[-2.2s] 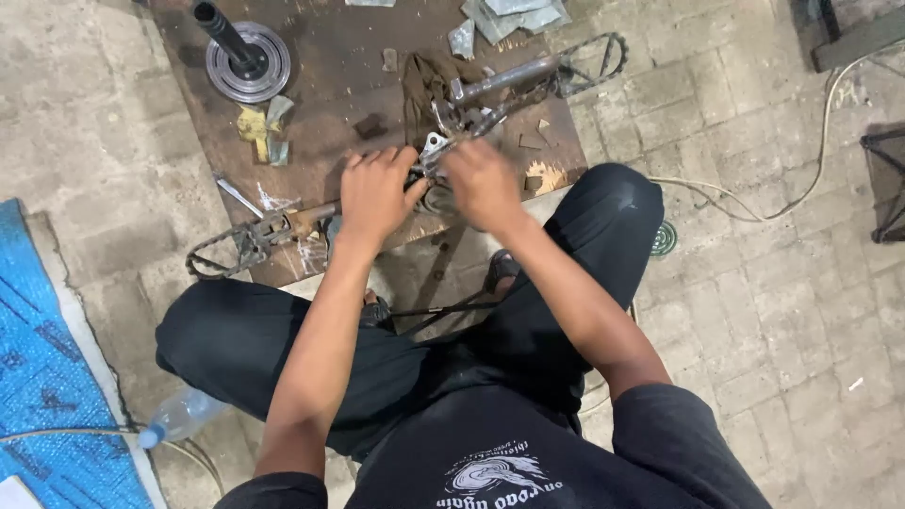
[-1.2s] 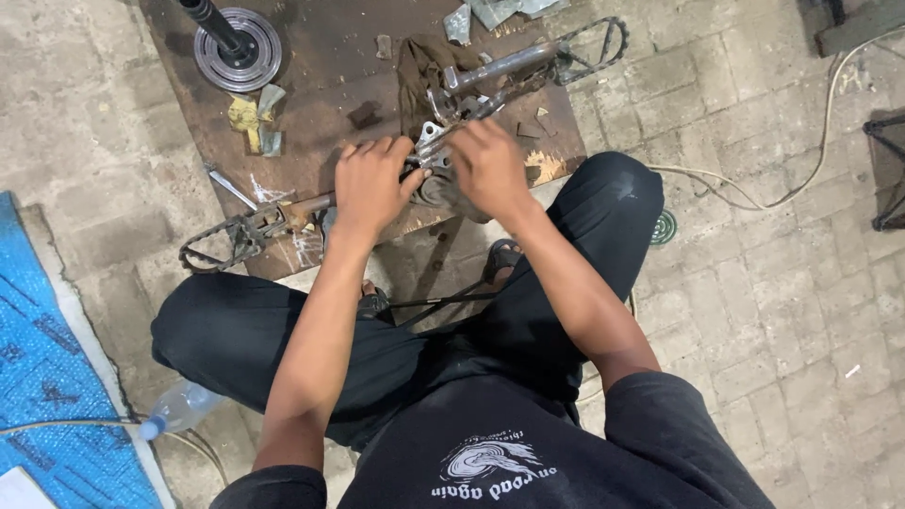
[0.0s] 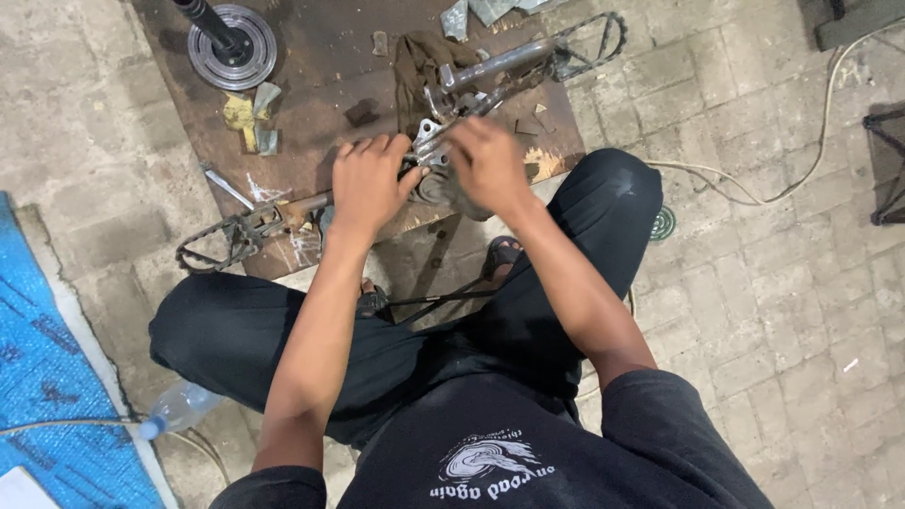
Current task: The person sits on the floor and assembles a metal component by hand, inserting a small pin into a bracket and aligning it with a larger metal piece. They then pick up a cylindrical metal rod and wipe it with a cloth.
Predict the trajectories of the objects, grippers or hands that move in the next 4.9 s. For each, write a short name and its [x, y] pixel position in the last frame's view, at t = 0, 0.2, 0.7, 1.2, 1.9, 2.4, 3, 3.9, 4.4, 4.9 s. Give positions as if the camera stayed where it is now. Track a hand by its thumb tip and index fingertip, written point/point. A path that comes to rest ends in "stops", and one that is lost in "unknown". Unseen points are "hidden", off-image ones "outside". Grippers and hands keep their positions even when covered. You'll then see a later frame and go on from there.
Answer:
right hand: [451, 144]/[448, 145] [456, 126]/[455, 130] [460, 119]/[458, 112] [456, 118]/[457, 113] [453, 119]/[447, 112] [451, 126]/[451, 118] [460, 127]/[461, 123] stops

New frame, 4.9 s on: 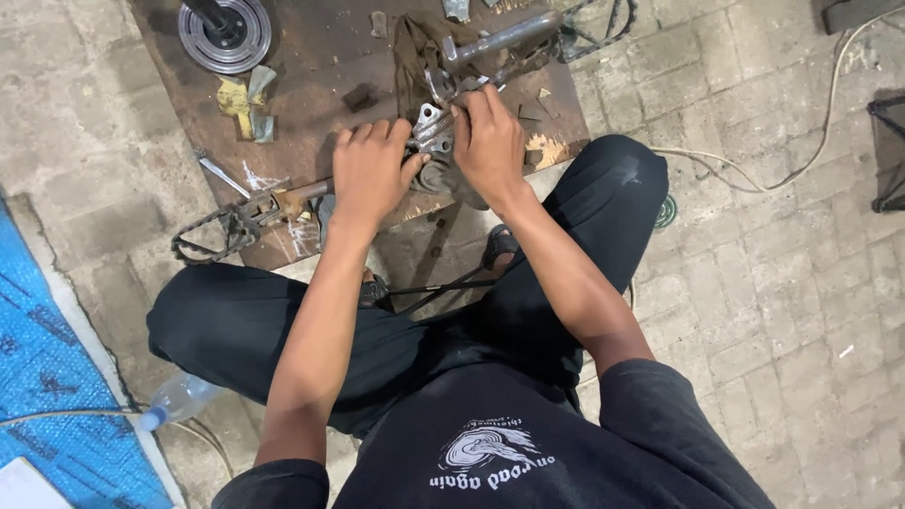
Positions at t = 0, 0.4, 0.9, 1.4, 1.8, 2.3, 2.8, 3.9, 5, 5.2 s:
small piece of sandpaper: hidden hidden hidden hidden hidden hidden hidden [451, 114] [461, 161] [458, 172]
left hand: [421, 156]/[397, 137] [421, 155]/[395, 140] [421, 157]/[396, 140] [422, 156]/[397, 141] [422, 157]/[398, 140] [423, 156]/[398, 138] [423, 157]/[398, 141] [423, 159]/[398, 142] [440, 165]/[402, 141] [443, 167]/[403, 141]
right hand: [461, 112]/[464, 109] [461, 111]/[467, 106] [463, 108]/[466, 107] [462, 111]/[465, 110] [463, 106]/[467, 103] [460, 107]/[467, 109] [461, 110]/[465, 112] [459, 123]/[456, 112] [468, 164]/[464, 163] [467, 183]/[464, 177]

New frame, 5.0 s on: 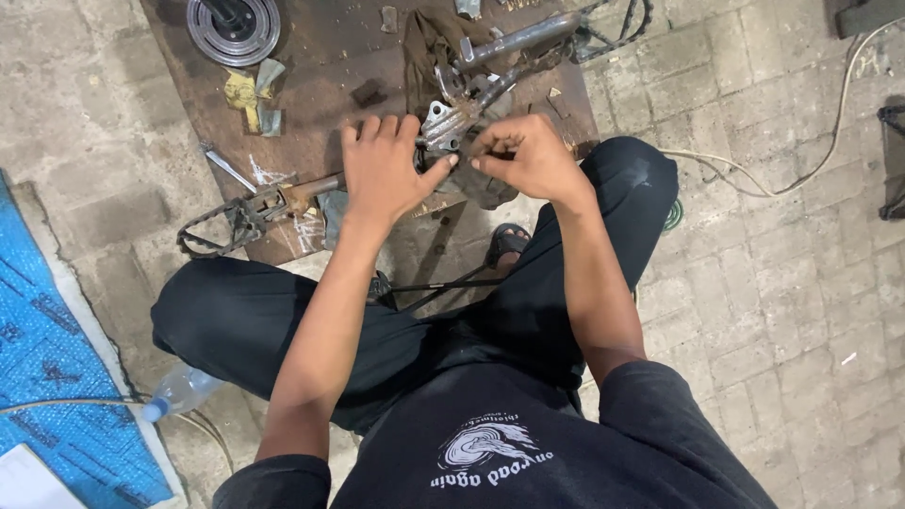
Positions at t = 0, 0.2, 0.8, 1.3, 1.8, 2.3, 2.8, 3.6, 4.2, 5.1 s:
small piece of sandpaper: [471, 156] [467, 167] [471, 157] [470, 157] [484, 125] [453, 135] [454, 141] [466, 114] [465, 106] [470, 104]
left hand: [449, 159]/[411, 133] [451, 161]/[412, 133] [465, 154]/[411, 130] [462, 154]/[412, 128] [457, 162]/[412, 134] [443, 147]/[438, 118] [443, 141]/[454, 124] [442, 153]/[427, 87] [444, 156]/[427, 104] [451, 153]/[433, 109]
right hand: [478, 159]/[474, 159] [476, 178]/[473, 172] [475, 165]/[475, 153] [472, 171]/[476, 155] [488, 128]/[494, 121] [462, 126]/[463, 135] [462, 139]/[459, 146] [473, 118]/[476, 116] [470, 114]/[477, 111] [472, 105]/[474, 110]

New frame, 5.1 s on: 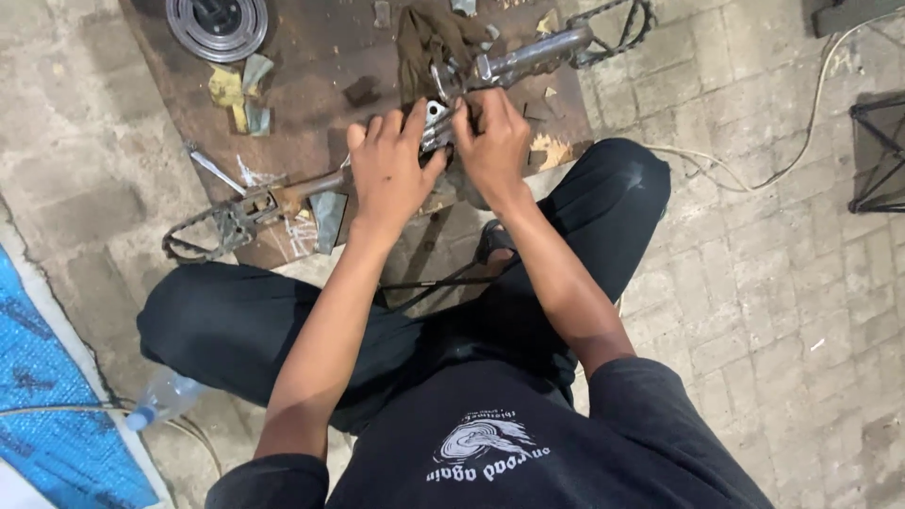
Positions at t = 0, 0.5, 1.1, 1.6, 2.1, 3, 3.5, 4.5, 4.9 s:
small piece of sandpaper: [461, 99] [467, 101] [464, 106] [463, 103] [459, 109] [441, 132] [447, 132] hidden hidden
left hand: [441, 148]/[422, 103] [441, 148]/[424, 98] [438, 152]/[423, 100] [437, 149]/[422, 100] [437, 153]/[422, 103] [439, 139]/[446, 118] [416, 125]/[419, 97] [407, 163]/[387, 116] [407, 143]/[387, 123]
right hand: [464, 100]/[466, 105] [466, 101]/[472, 109] [466, 104]/[470, 111] [465, 103]/[467, 110] [462, 114]/[469, 117] [451, 136]/[457, 147] [449, 133]/[450, 136] [444, 125]/[451, 134] [447, 115]/[443, 117]

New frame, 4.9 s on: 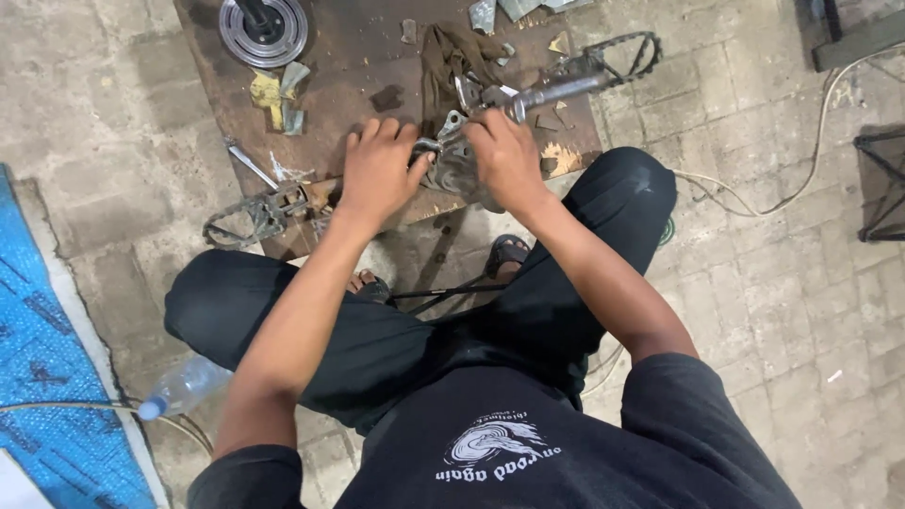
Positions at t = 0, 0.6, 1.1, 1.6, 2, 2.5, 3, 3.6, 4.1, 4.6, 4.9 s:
right hand: [468, 130]/[463, 133] [463, 135]/[460, 137] [499, 121]/[496, 117] [513, 116]/[513, 116] [492, 124]/[491, 118] [485, 109]/[484, 100] [482, 98]/[481, 103] [479, 107]/[478, 97] [479, 104]/[478, 101] [477, 103]/[479, 94] [478, 108]/[476, 101]

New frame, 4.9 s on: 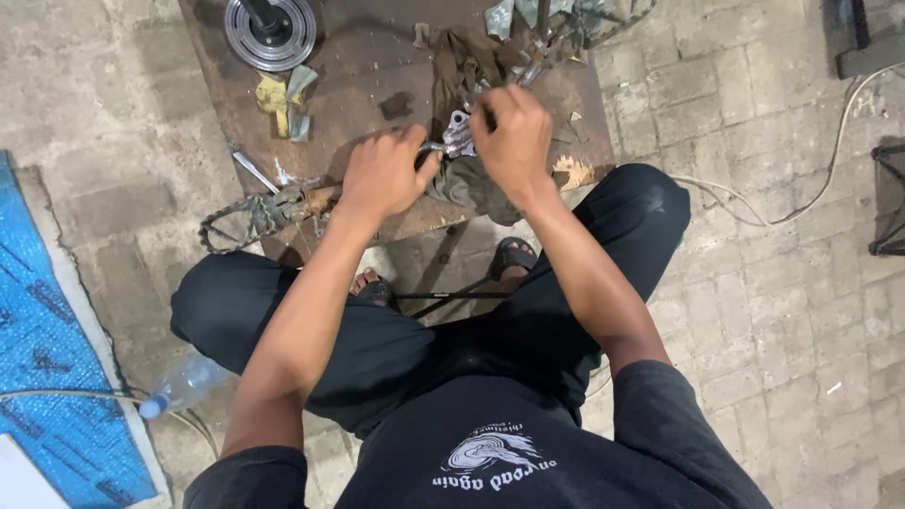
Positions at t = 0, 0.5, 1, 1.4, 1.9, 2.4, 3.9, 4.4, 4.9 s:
right hand: [485, 110]/[483, 103] [483, 107]/[487, 105] [497, 104]/[499, 95] [495, 104]/[493, 97] [497, 117]/[490, 112] [496, 119]/[489, 112] [491, 122]/[489, 122] [497, 109]/[491, 102] [496, 114]/[495, 102]

